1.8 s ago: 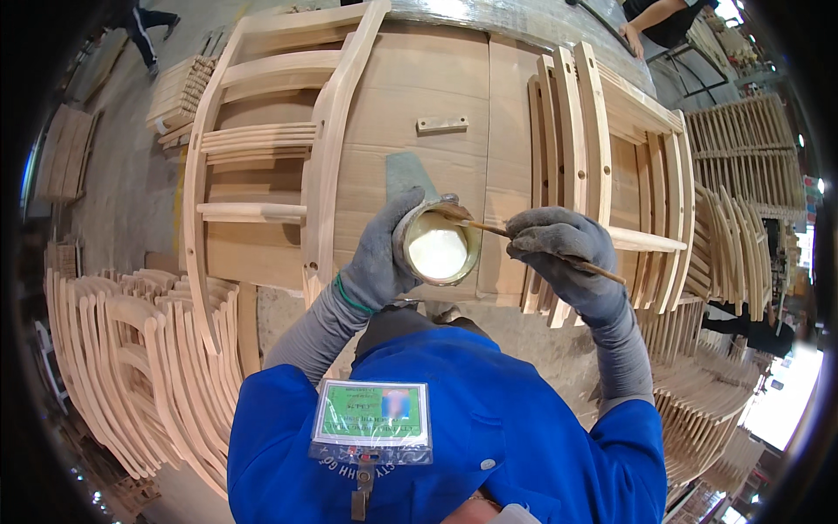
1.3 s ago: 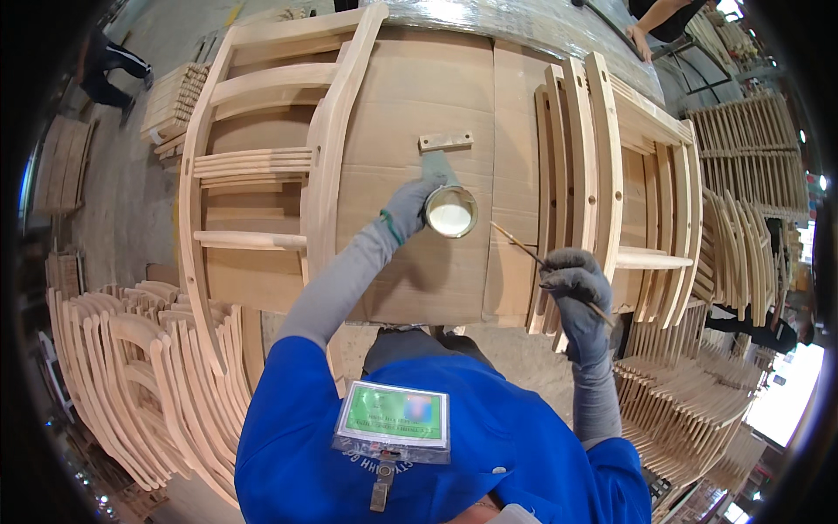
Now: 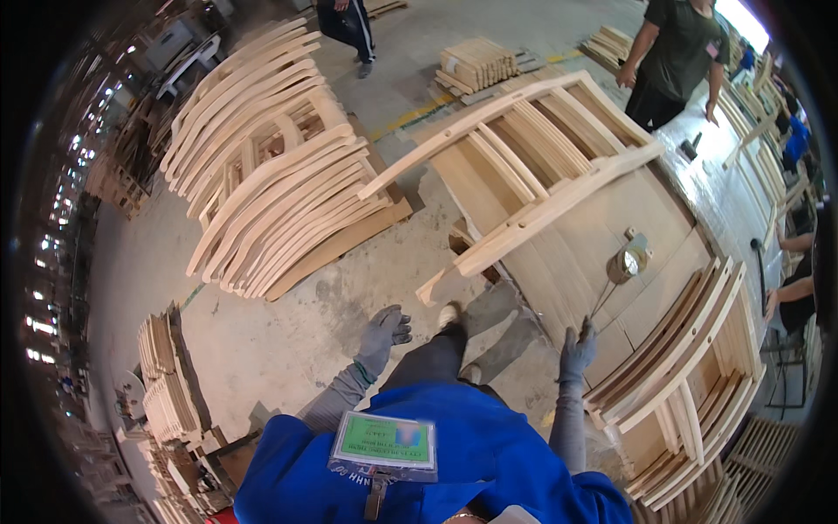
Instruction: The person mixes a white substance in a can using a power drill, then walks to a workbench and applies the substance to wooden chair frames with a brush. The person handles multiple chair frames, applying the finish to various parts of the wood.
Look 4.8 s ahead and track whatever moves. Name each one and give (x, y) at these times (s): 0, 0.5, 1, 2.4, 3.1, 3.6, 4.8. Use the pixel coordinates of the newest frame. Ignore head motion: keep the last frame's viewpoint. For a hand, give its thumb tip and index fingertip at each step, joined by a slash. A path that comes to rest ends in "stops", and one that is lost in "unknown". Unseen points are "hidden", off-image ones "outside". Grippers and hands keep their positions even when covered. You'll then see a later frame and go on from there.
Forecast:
bunch of wooden chair back frames: (272, 155) (272, 155) (272, 155) (260, 163) (323, 113) (468, 108) (513, 98)
left hand: (398, 311)/(402, 306) (270, 300)/(278, 294) (182, 279)/(187, 275) (217, 188)/(224, 190) (260, 136)/(273, 140) (412, 133)/(415, 140) (398, 171)/(406, 176)
right hand: (573, 330)/(586, 317) (399, 293)/(411, 294) (257, 229)/(265, 240) (237, 169)/(252, 170) (280, 115)/(318, 106) (453, 123)/(450, 120) (485, 292)/(478, 287)

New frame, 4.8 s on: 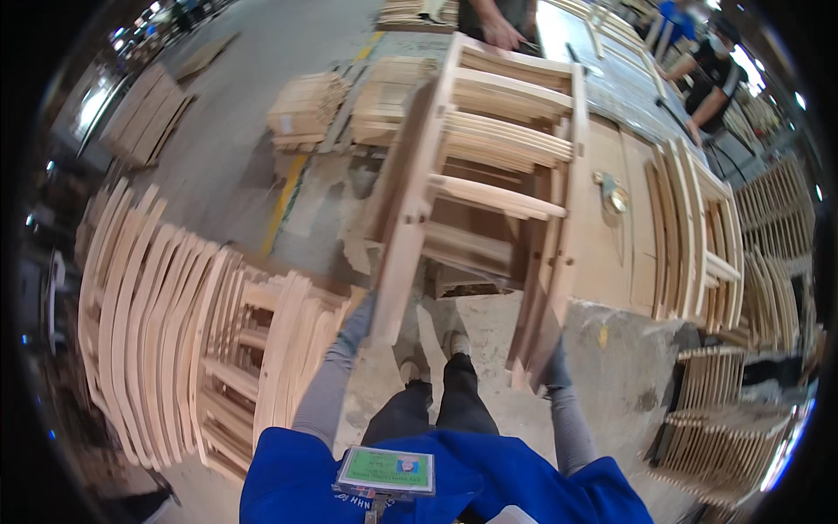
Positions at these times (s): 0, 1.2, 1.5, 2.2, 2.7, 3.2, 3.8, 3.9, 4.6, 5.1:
bunch of wooden chair back frames: (504, 147) (214, 296) (214, 296) (214, 296) (214, 296) (214, 296) (214, 296) (214, 296) (214, 296) hidden
wooden chair back frame: (107, 282) (107, 282) (116, 307) (132, 376) (138, 392) (130, 399) (84, 390) (70, 388) outside (577, 132)
wooden chair back frame: hidden hidden hidden (124, 393) (128, 413) (124, 417) (125, 384) stops
left hand: (376, 292)/(383, 287) (150, 346)/(156, 338) (134, 271)/(134, 268) (178, 412)/(175, 389) (163, 466)/(164, 449) (149, 452)/(152, 443) (140, 454)/(139, 440) (129, 443)/(126, 426) (160, 239)/(179, 203) (408, 299)/(403, 279)
right hand: (564, 331)/(545, 330) (273, 370)/(265, 360) (346, 371)/(347, 357) (196, 283)/(190, 271) (127, 305)/(112, 278) (116, 302)/(112, 279) (56, 297)/(39, 296) unknown

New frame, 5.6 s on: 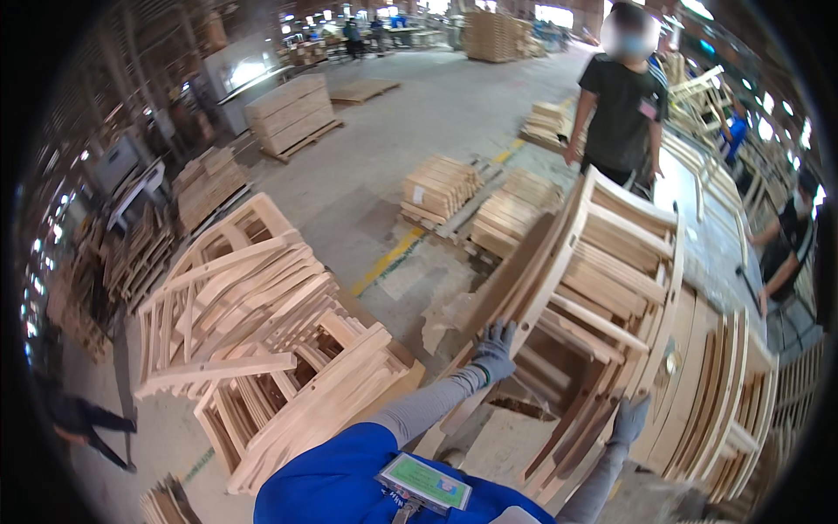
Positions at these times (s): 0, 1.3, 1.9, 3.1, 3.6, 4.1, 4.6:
wooden chair back frame: (190, 321) (135, 323) (143, 332) (90, 324) (229, 113) (616, 238) (601, 266)
left hand: (513, 362)/(509, 320) (195, 327)/(192, 336) (206, 357)/(208, 370) (167, 379)/(178, 369) (190, 288)/(210, 275) (422, 396)/(418, 380) (472, 371)/(459, 357)
right hand: (627, 395)/(649, 389) (294, 384)/(292, 351) (251, 299)/(254, 266) (218, 343)/(206, 309) (469, 503)/(531, 451) (616, 437)/(624, 421) (614, 398)/(630, 394)

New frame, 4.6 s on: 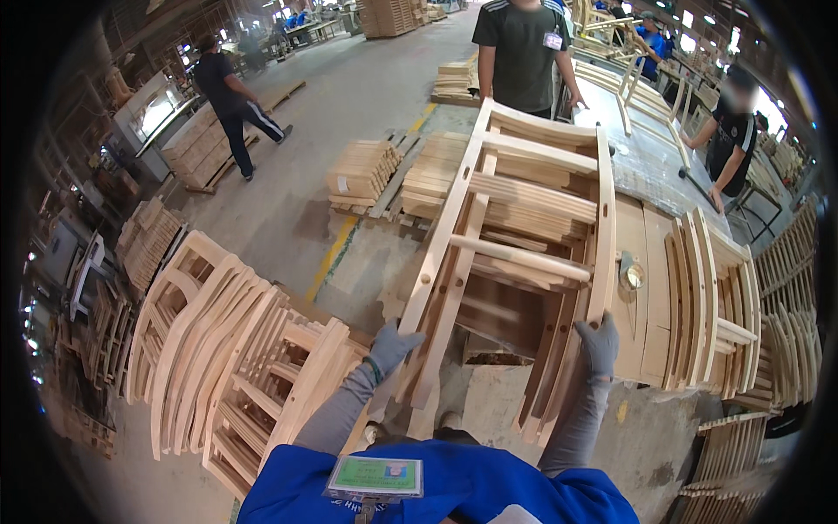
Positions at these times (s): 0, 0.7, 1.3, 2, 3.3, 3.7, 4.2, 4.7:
wooden chair back frame: (170, 314) (170, 314) (170, 314) (174, 316) (215, 321) (231, 314) (269, 148) (524, 178)
left hand: (426, 335)/(412, 324) (406, 372)/(409, 367) (283, 374)/(271, 375) (165, 392)/(160, 388) (157, 386)/(162, 390) (153, 385)/(152, 386) (135, 338)/(128, 312) (364, 314)/(360, 301)
right hand: (580, 324)/(596, 316) (589, 383)/(573, 376) (573, 319)/(588, 301) (335, 349)/(332, 343) (237, 390)/(248, 391) (258, 410)/(266, 415) (305, 334)/(333, 307) (571, 342)/(597, 312)

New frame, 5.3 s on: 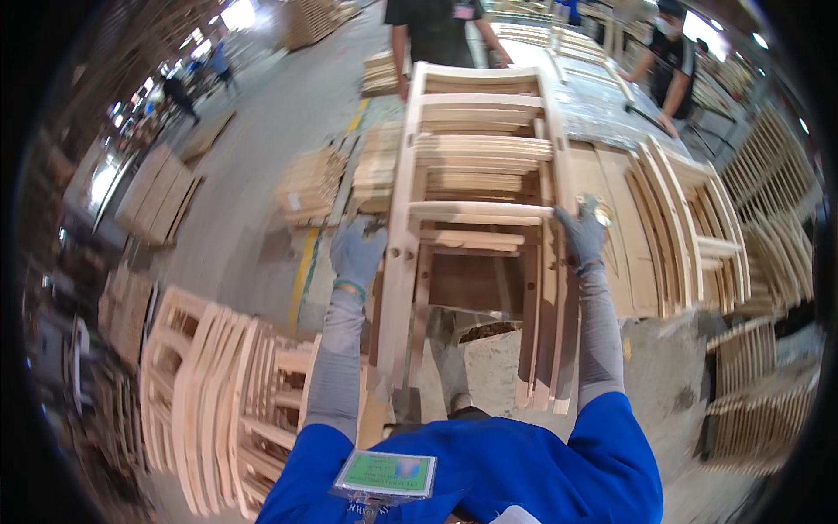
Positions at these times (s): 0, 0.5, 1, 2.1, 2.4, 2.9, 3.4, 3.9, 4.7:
wooden chair back frame: (482, 149) (451, 183) (451, 183) (451, 183) (451, 183) (451, 183) (451, 183) (451, 183) hidden
wooden chair back frame: (168, 380) (168, 380) (168, 380) (228, 384) (239, 393) (241, 390) (207, 385) (65, 187) (500, 145)
left hand: (381, 236)/(369, 228) (290, 410)/(281, 409) (202, 446)/(178, 441) (247, 436)/(238, 438) (243, 448)/(230, 453) (191, 460)/(184, 455) (148, 483)/(140, 476) (95, 467)/(94, 450) (371, 257)/(372, 237)
right hand: (557, 214)/(573, 207) (522, 253)/(533, 238) (317, 328)/(315, 313) (235, 394)/(244, 384) (223, 392)/(234, 379) (222, 387)/(232, 376) (217, 379)/(217, 374) unknown

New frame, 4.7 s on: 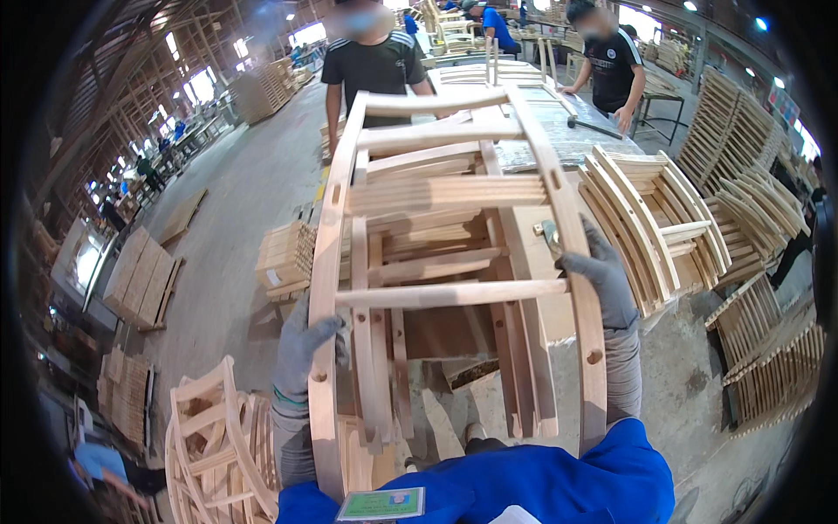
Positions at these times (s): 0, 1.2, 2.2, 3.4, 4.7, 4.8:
wooden chair back frame: (445, 194) (336, 253) (311, 292) (326, 291) (349, 248) (356, 234)
left hand: (329, 323)/(329, 305) (381, 430)/(343, 409) (381, 440)/(355, 422) (384, 438)/(356, 420) (384, 439)/(350, 418) (384, 441)/(347, 418)
right hand: (564, 261)/(570, 221) (517, 312)/(531, 269) (520, 304)/(535, 265) (525, 300)/(538, 264) (526, 354)/(540, 309) (533, 370)/(546, 326)

